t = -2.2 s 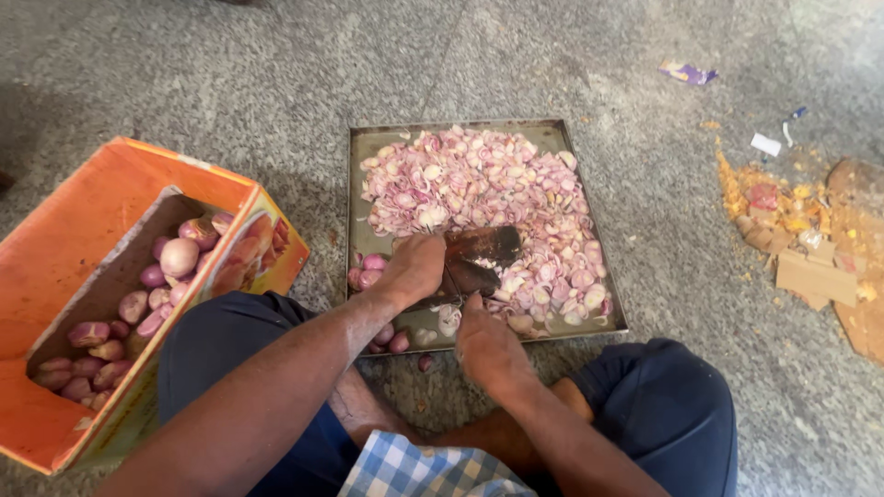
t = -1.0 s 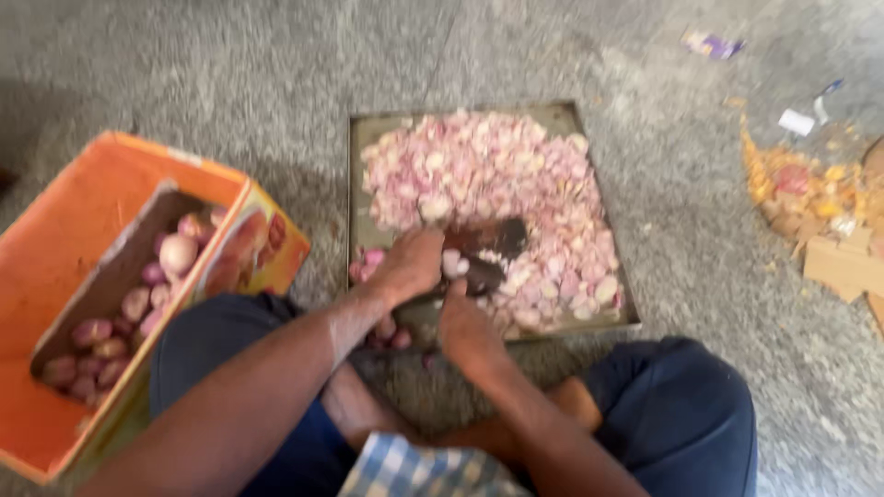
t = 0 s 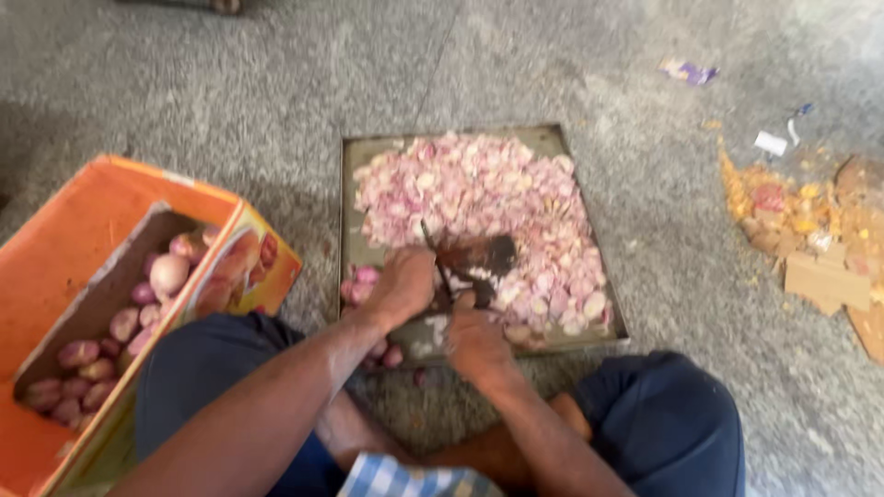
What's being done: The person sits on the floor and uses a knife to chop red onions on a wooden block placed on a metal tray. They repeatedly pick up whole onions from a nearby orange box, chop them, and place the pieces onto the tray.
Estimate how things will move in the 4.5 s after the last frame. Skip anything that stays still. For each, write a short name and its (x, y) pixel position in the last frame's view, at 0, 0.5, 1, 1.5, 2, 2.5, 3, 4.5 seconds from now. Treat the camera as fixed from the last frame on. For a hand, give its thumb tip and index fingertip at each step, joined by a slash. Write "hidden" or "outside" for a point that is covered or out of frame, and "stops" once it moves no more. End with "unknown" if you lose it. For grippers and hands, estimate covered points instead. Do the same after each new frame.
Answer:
dark-bladed knife: (441, 273) (433, 290) (425, 296) (430, 282) (427, 288) (494, 275) (480, 270) (445, 279)
peeled red onion: hidden hidden hidden hidden hidden hidden (426, 264) (451, 279)
left hand: (423, 273)/(427, 269) (414, 272)/(421, 266) (416, 275)/(419, 268) (418, 277)/(418, 270) (416, 278)/(423, 269) (375, 298)/(376, 279) (427, 275)/(416, 260) (437, 274)/(433, 276)
right hand: (457, 335)/(465, 310) (447, 335)/(453, 305) (435, 333)/(444, 297) (445, 335)/(452, 310) (435, 338)/(448, 312) (499, 324)/(508, 298) (482, 321)/(505, 290) (455, 320)/(469, 293)

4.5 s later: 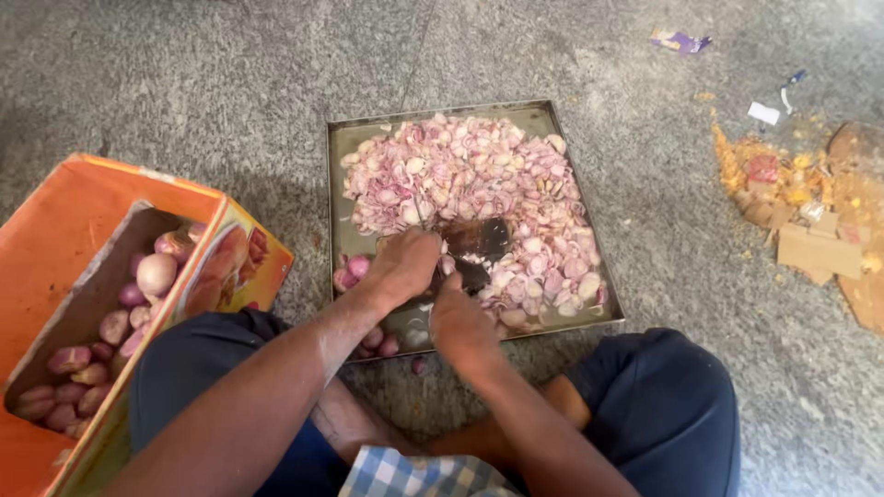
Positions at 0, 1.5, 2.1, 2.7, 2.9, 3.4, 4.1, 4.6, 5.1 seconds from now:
peeled red onion: (358, 265) (358, 265) (358, 265) (358, 265) (358, 265) (358, 265) (358, 265) (382, 265) (408, 266)
left hand: (430, 258)/(426, 260) (437, 251)/(437, 255) (442, 250)/(438, 249) (448, 259)/(436, 257) (438, 251)/(436, 250) (443, 253)/(433, 256) (429, 266)/(429, 256) (410, 245)/(405, 244) (371, 244)/(372, 240)
right hand: (451, 303)/(463, 276) (464, 308)/(469, 289) (457, 315)/(467, 275) (456, 308)/(467, 282) (450, 312)/(455, 277) (445, 298)/(456, 272) (468, 318)/(472, 288) (459, 317)/(465, 283) (481, 325)/(484, 292)

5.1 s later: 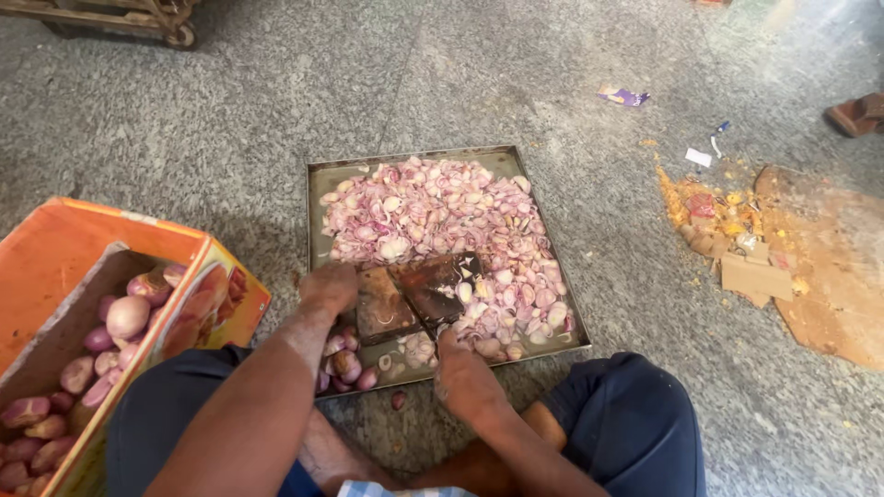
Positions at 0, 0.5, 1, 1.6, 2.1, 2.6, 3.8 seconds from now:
dark-bladed knife: (414, 308) (420, 299) (430, 300) (423, 309) (420, 311) (420, 309) (428, 297)
peeled red onion: (385, 302) (410, 301) (425, 301) (428, 300) (427, 297) hidden hidden
left hand: (347, 282)/(348, 278) (399, 301)/(399, 290) (412, 292)/(415, 298) (414, 289)/(415, 287) (410, 289)/(412, 287) (409, 288)/(412, 283) (411, 280)/(417, 279)
right hand: (456, 358)/(458, 325) (442, 351)/(444, 335) (439, 341)/(444, 322) (436, 341)/(444, 318) (431, 330)/(439, 307) (428, 343)/(438, 320) (441, 348)/(448, 318)

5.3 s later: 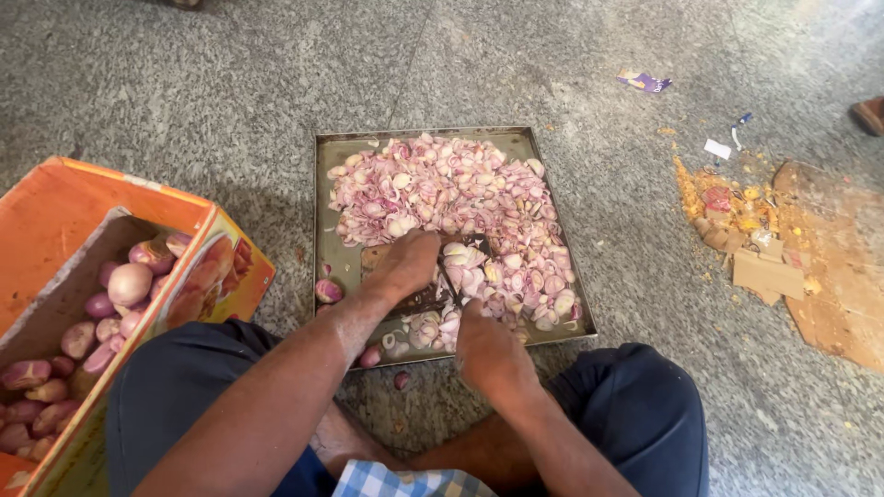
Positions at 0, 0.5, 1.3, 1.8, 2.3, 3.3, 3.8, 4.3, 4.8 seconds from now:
dark-bladed knife: (449, 282) (432, 271) (430, 284) (428, 278) (465, 277) (430, 278) (445, 273) (439, 278) (439, 288)
peeled red onion: (327, 290) (327, 290) (327, 290) (327, 290) (342, 268) (369, 227) (403, 251) (410, 262) (420, 274)
left hand: (422, 259)/(429, 256) (422, 270)/(426, 265) (427, 277)/(422, 270) (423, 280)/(429, 275) (395, 242)/(394, 225) (382, 248)/(372, 244) (412, 252)/(403, 251) (409, 265)/(404, 252) (418, 275)/(421, 270)
right hand: (470, 337)/(478, 304) (451, 323)/(456, 304) (438, 326)/(448, 302) (439, 318)/(449, 292) (503, 322)/(502, 290) (448, 332)/(458, 305) (456, 330)/(469, 309) (449, 328)/(465, 310) (464, 337)/(465, 304)

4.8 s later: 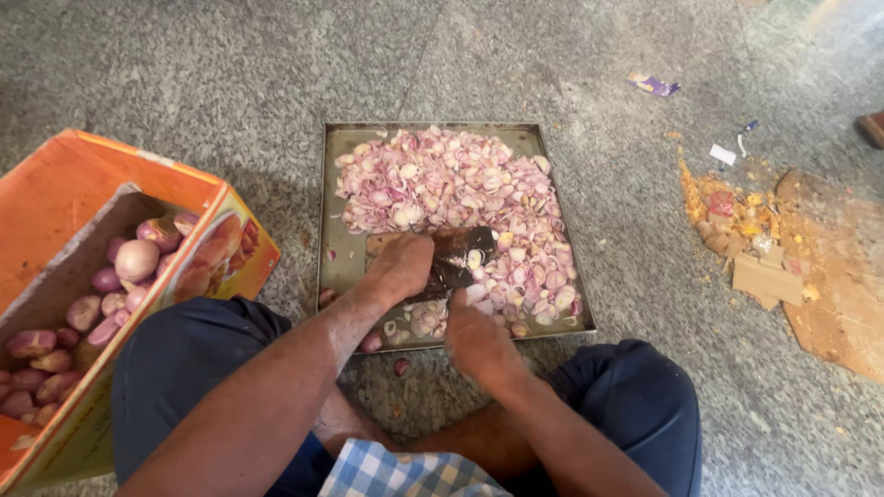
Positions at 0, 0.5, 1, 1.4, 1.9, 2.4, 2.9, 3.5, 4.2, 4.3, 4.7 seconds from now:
dark-bladed knife: (442, 280) (434, 277) (427, 283) (423, 273) (437, 274) (429, 271) (424, 270) (434, 283) (426, 269) (423, 267) (471, 257)
peeled red onion: (424, 266) (434, 278) (434, 274) (430, 271) (442, 267) hidden hidden hidden hidden hidden hidden
peeled red onion: hidden hidden hidden hidden hidden hidden hidden hidden hidden (344, 331) (367, 313)
left hand: (421, 266)/(424, 262) (416, 265)/(421, 262) (419, 264)/(419, 263) (414, 264)/(418, 261) (422, 266)/(422, 259) (418, 267)/(421, 259) (417, 271)/(414, 264) (419, 264)/(421, 258) (408, 273)/(407, 262) (387, 271)/(385, 259) (359, 342)/(356, 319)
right hand: (464, 330)/(467, 297) (445, 321)/(453, 286) (437, 324)/(448, 289) (434, 324)/(446, 291) (447, 314)/(458, 287) (443, 324)/(451, 298) (437, 321)/(444, 299) (448, 329)/(454, 305) (443, 315)/(448, 298) (442, 324)/(446, 304) (471, 303)/(488, 276)

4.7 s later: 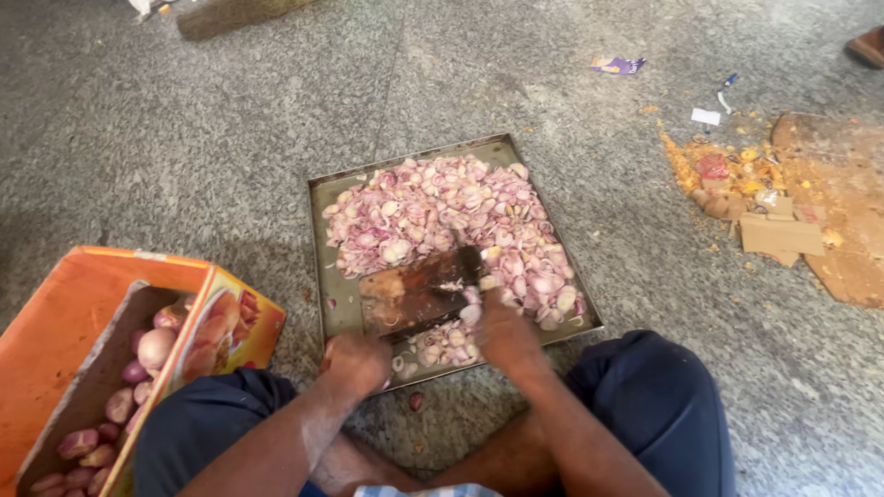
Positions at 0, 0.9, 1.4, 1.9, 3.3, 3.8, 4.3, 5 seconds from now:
dark-bladed knife: (471, 273) (429, 286) (442, 298) (434, 297) (443, 301) (435, 300) (432, 295) (427, 305)
peeled red onion: (382, 348) (422, 297) (439, 302) (438, 297) (441, 285) (437, 284) stops
left hand: (380, 378)/(374, 356) (416, 306)/(411, 289) (423, 285)/(427, 293) (419, 286)/(424, 290) (423, 284)/(428, 287) (417, 290)/(426, 287) stops
right hand: (480, 318)/(492, 288) (448, 341)/(458, 313) (465, 341)/(464, 320) (453, 336)/(459, 308) (466, 347)/(469, 317) (453, 343)/(456, 321) (446, 347)/(455, 316) (440, 334)/(449, 307)

